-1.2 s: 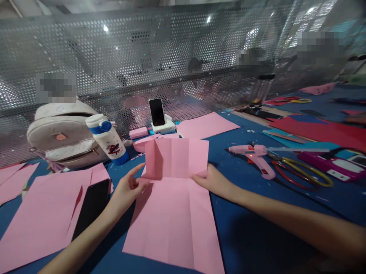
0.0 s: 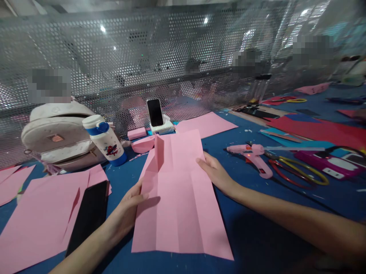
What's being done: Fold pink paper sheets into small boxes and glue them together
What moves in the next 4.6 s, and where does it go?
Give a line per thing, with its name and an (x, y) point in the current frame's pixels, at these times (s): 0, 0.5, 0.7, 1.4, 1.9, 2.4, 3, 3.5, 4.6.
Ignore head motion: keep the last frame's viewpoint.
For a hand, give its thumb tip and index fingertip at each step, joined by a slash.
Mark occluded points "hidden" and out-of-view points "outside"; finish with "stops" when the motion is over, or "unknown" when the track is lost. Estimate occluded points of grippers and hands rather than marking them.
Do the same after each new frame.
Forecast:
creased pink paper sheet: (178, 190) (180, 191) (182, 192) (185, 203) (182, 206) (183, 205) (164, 184) (164, 193) (173, 201)
left hand: (152, 192)/(157, 169) (154, 199)/(157, 175) (155, 197)/(159, 176) (153, 188)/(160, 182) (153, 187)/(142, 168) (156, 189)/(147, 203) (142, 182)/(144, 181) (147, 186)/(139, 191) (148, 193)/(152, 193)
right hand: (194, 157)/(187, 152) (195, 157)/(188, 151) (195, 157)/(189, 151) (187, 168)/(180, 168) (185, 174)/(184, 179) (186, 170)/(184, 156) (176, 174)/(171, 184) (154, 194)/(157, 202) (156, 196)/(152, 197)

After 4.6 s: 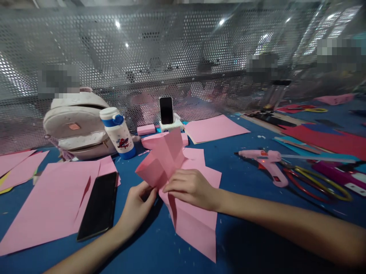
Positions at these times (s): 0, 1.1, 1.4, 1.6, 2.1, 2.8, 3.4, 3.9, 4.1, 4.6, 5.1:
creased pink paper sheet: (184, 199) (192, 207) (188, 198) (177, 182) (166, 168) (177, 176) (176, 175) (182, 190) (184, 193) (188, 192) (188, 189)
left hand: (160, 188)/(163, 189) (166, 188)/(168, 193) (162, 183)/(163, 182) (156, 176)/(157, 176) (157, 176)/(155, 182) (165, 184)/(164, 185) (162, 181)/(158, 190) (162, 183)/(169, 184) (163, 185)/(171, 179) (167, 189)/(173, 189) (164, 189)/(167, 173)
right hand: (168, 192)/(164, 193) (171, 181)/(166, 182) (162, 200)/(163, 185) (166, 231)/(166, 192) (183, 173)/(178, 171) (174, 190)/(183, 189) (176, 188)/(174, 192) (164, 184)/(180, 189) (165, 184)/(177, 193) (167, 185)/(169, 191) (166, 188)/(164, 191)

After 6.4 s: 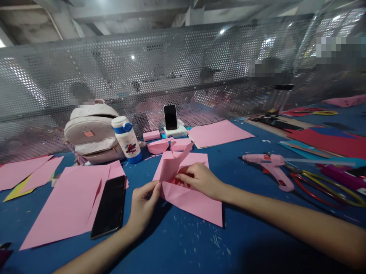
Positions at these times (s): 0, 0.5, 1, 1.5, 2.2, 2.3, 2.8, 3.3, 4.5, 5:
creased pink paper sheet: (186, 190) (189, 190) (179, 184) (180, 195) (182, 200) (183, 200) (185, 201) (180, 190) (158, 183) (170, 199)
left hand: (160, 184)/(165, 193) (163, 185)/(169, 187) (155, 174)/(161, 172) (155, 179)/(161, 179) (156, 204)/(167, 163) (155, 209)/(168, 164) (158, 180)/(169, 161) (140, 185)/(164, 172) (119, 207)/(151, 185) (147, 217)/(168, 176)
right hand: (173, 175)/(178, 185) (175, 171)/(182, 185) (183, 179)/(169, 165) (156, 170)/(159, 172) (160, 163)/(163, 164) (160, 164)/(163, 166) (166, 168)/(172, 167) (180, 139)/(181, 140) (185, 135)/(181, 138) (187, 135)/(180, 138)

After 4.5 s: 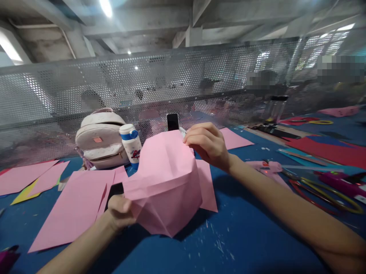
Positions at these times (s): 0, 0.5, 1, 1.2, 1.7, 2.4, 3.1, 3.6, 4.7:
creased pink paper sheet: (166, 184) (177, 199) (172, 168) (176, 168) (194, 175) (187, 190) (190, 195) (189, 195) (174, 182)
left hand: (131, 205)/(158, 187) (157, 215)/(173, 179) (151, 175)/(153, 157) (150, 167)/(146, 150) (175, 188)/(173, 167) (162, 182)/(166, 166) (164, 190)/(177, 176) (164, 188)/(174, 177) (169, 188)/(155, 162)
right hand: (189, 143)/(185, 145) (191, 142)/(185, 145) (193, 134)/(190, 136) (194, 132)/(191, 133) (183, 144)/(178, 146) (165, 171)/(167, 169) (170, 178)/(171, 176) (165, 182)/(169, 179) (168, 174)/(170, 176)

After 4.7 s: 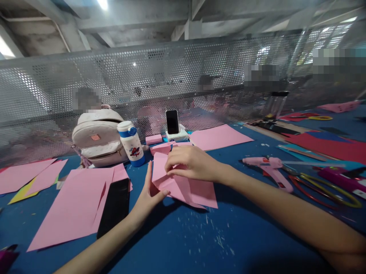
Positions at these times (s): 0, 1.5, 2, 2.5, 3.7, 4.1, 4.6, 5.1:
creased pink paper sheet: (174, 180) (184, 200) (195, 203) (194, 212) (193, 216) (193, 221) (186, 223) (175, 174)
left hand: (169, 185)/(154, 160) (162, 181)/(161, 182) (169, 191)/(167, 184) (170, 192)/(170, 185) (168, 189)/(167, 194) (171, 190)/(174, 191) (172, 189)/(175, 186) (153, 178)/(152, 167)
right hand: (168, 171)/(169, 174) (196, 181)/(192, 176) (196, 176)/(202, 179) (193, 185)/(205, 185) (192, 193)/(194, 191) (184, 190)/(186, 186) (184, 195)/(183, 191) (187, 181)/(183, 178)

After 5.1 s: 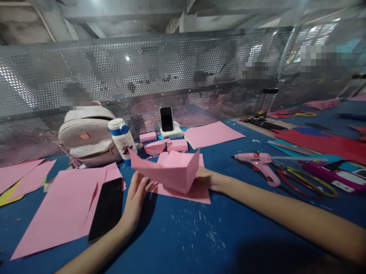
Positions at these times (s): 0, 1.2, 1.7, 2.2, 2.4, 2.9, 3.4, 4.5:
creased pink paper sheet: (169, 171) (159, 171) (161, 172) (161, 169) (162, 170) (162, 169) (163, 168) (178, 168)
left hand: (146, 176)/(146, 166) (166, 192)/(173, 183) (164, 194)/(172, 187) (166, 195)/(172, 191) (168, 195)/(171, 198) (165, 194)/(168, 178) (160, 192)/(156, 168) (157, 190)/(160, 168)
right hand: (181, 179)/(177, 176) (182, 180)/(175, 203) (183, 198)/(180, 194) (180, 190)/(181, 191) (179, 192)/(180, 193) (184, 186)/(182, 188) (185, 184)/(184, 186) (192, 170)/(192, 170)

